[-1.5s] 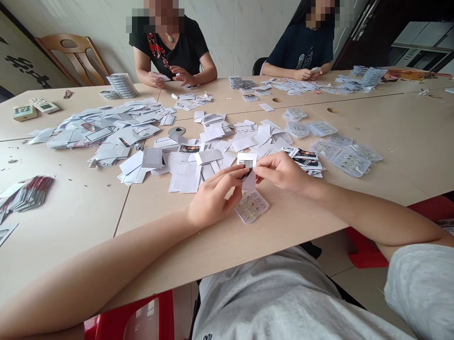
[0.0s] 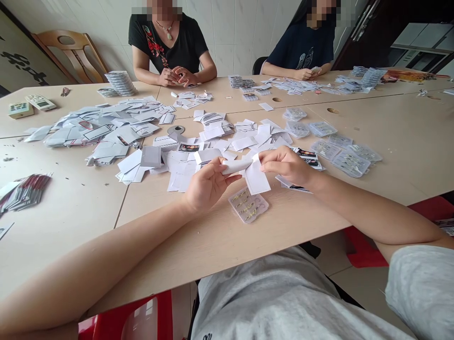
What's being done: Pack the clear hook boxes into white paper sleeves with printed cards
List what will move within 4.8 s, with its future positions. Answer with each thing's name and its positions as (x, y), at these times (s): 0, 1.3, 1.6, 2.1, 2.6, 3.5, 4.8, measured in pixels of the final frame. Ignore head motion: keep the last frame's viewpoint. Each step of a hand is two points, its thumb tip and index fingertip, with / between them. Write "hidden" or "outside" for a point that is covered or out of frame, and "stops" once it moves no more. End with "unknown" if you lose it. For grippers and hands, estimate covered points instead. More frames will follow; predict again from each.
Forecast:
clear plastic hook box: (248, 205) (248, 205) (248, 205) (248, 205) (251, 201) (239, 180) (244, 179)
black printed label: (236, 166) (231, 163) (237, 166) (251, 183) (260, 163) (259, 169) (242, 170)
white label backing paper: (257, 178) (258, 163) (250, 168) (250, 168) (250, 168) hidden hidden
left hand: (227, 166)/(225, 169) (223, 161)/(232, 163) (233, 168)/(227, 168) (244, 194)/(244, 192) (260, 214)/(243, 185) (234, 196)/(236, 170) (234, 173)/(229, 178)
right hand: (259, 169)/(265, 181) (263, 158)/(277, 166) (261, 142)/(273, 159) (258, 182)/(264, 188) (263, 163)/(265, 165) (256, 168)/(257, 168) (248, 168)/(254, 173)

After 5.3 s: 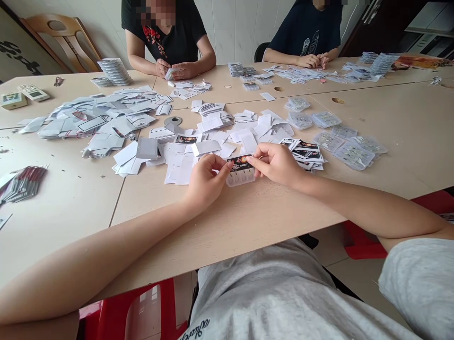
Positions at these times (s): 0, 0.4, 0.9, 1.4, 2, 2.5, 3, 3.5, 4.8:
left hand: (233, 163)/(225, 171) (233, 166)/(224, 174) (232, 166)/(225, 174) (232, 166)/(225, 175) (232, 166)/(224, 174) (231, 166)/(224, 174) (233, 161)/(226, 171) (239, 161)/(236, 165) (236, 162)/(231, 176)
right hand: (245, 161)/(257, 165) (248, 163)/(259, 167) (247, 162)/(259, 167) (247, 163)/(259, 167) (249, 163)/(259, 167) (248, 163)/(259, 167) (248, 158)/(269, 169) (251, 159)/(270, 176) (249, 169)/(271, 176)

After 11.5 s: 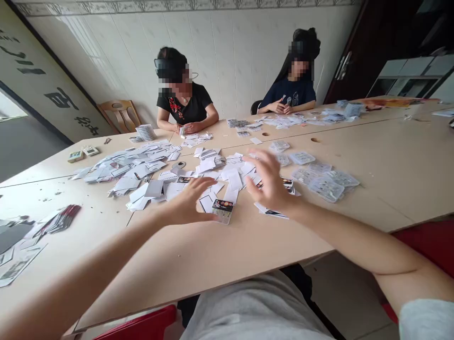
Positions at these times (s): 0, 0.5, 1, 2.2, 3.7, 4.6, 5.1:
clear plastic hook box: (222, 211) (229, 213) (236, 200) (232, 221) (234, 214) (242, 218) (236, 222)
black printed label: (223, 205) (231, 205) (233, 198) (230, 209) (228, 204) (234, 208) hidden
left hand: (216, 218)/(217, 185) (236, 235)/(233, 193) (236, 232)/(227, 217) (216, 212)/(209, 194) (214, 206)/(210, 205) unknown
right hand: (244, 181)/(236, 165) (233, 217)/(233, 191) (231, 216)/(227, 188) (223, 211)/(221, 196) (217, 221)/(221, 196) (219, 228)/(220, 199) (224, 229)/(215, 197)

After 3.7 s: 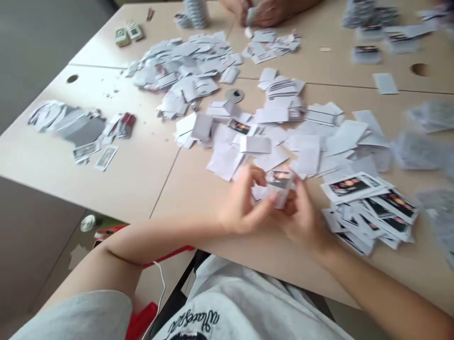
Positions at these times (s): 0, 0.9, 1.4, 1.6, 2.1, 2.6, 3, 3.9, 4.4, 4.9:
clear plastic hook box: (277, 187) (272, 198) (279, 209) (276, 210) (277, 205) (278, 203) (282, 195) (413, 142) (407, 140) (441, 124)
black printed label: (279, 178) (274, 188) hidden hidden hidden hidden hidden hidden hidden hidden
clear plastic hook box: (419, 151) (419, 151) (419, 151) (419, 151) (419, 151) (419, 151) (419, 151) (419, 151) (401, 149) (396, 126)
right hand: (266, 209)/(278, 171) (267, 222)/(279, 181) (271, 223)/(281, 191) (269, 224)/(278, 189) (274, 217)/(276, 186) (275, 217)/(277, 183) (281, 208)/(281, 180) (394, 156)/(398, 138) (387, 149)/(419, 124) (403, 144)/(452, 97)

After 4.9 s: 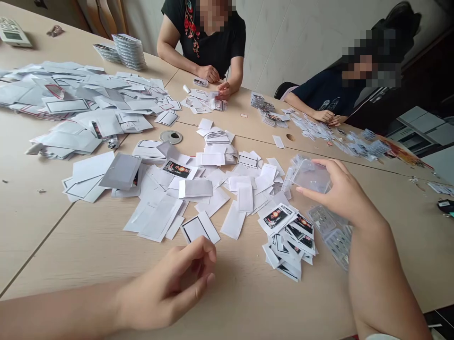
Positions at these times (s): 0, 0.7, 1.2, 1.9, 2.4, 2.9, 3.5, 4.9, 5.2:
clear plastic hook box: (312, 177) (248, 232) (228, 257) (231, 267) (255, 222) (265, 168) stops
clear plastic hook box: (294, 177) (226, 242) (220, 235) (218, 252) (218, 261) (225, 250) (231, 241) stops
black printed label on white backing: (277, 216) hidden hidden hidden hidden (278, 215) (277, 207) (222, 270) (223, 264)
left hand: (207, 278)/(209, 272) (215, 273)/(219, 219) (218, 244)/(230, 226) (211, 247)/(207, 242) (200, 265)/(203, 256) (209, 261)/(214, 226) (206, 261)/(214, 225) (213, 295)/(220, 307) (213, 290)/(222, 300)
right hand: (301, 188)/(311, 162) (240, 259)/(236, 211) (237, 235)/(235, 209) (236, 262)/(226, 248) (257, 209)/(249, 208) (286, 218)/(279, 200) (289, 206)/(288, 205) (230, 296)/(224, 279) (235, 288)/(226, 289)

